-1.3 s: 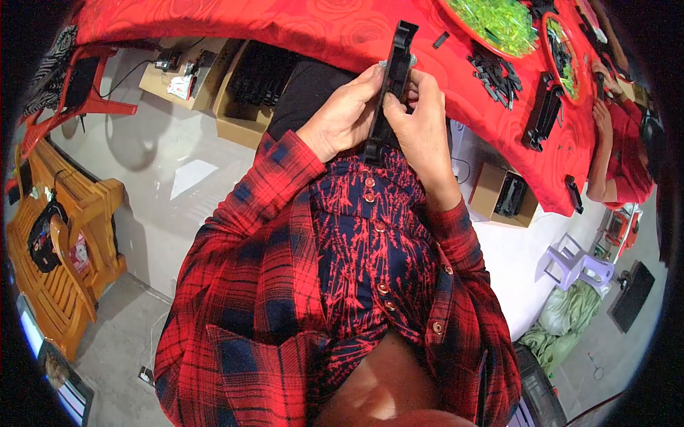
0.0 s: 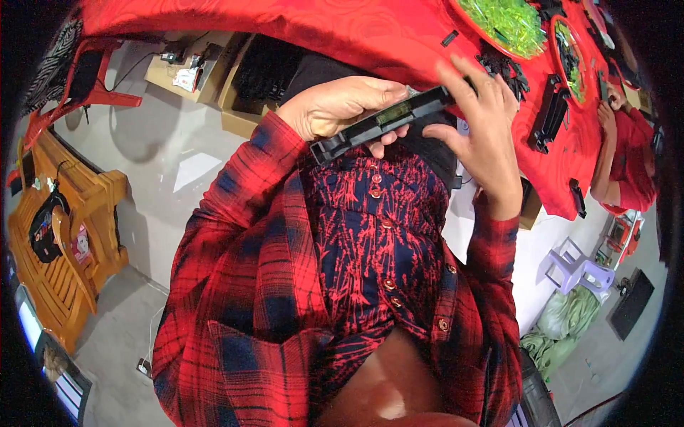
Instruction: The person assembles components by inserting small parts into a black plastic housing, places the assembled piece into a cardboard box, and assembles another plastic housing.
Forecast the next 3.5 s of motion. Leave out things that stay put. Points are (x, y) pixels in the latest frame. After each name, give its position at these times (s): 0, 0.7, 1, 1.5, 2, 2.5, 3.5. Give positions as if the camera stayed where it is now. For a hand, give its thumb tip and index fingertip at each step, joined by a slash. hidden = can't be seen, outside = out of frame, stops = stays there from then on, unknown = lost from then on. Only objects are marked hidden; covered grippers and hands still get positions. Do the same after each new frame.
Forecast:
black plastic housing with green vial: (385, 120) (407, 63) (402, 60) (388, 50) (432, 64) (432, 72) (423, 108)
left hand: (404, 88)/(413, 113) (400, 75)/(417, 64) (395, 69)/(411, 58) (385, 41)/(398, 44) (409, 82)/(412, 80) (418, 92)/(404, 88) (405, 63)/(440, 92)
right hand: (438, 116)/(448, 61) (424, 113)/(449, 99) (419, 115)/(443, 93) (384, 130)/(401, 88) (470, 57)/(450, 35) (475, 55)/(447, 45) (472, 48)/(445, 52)

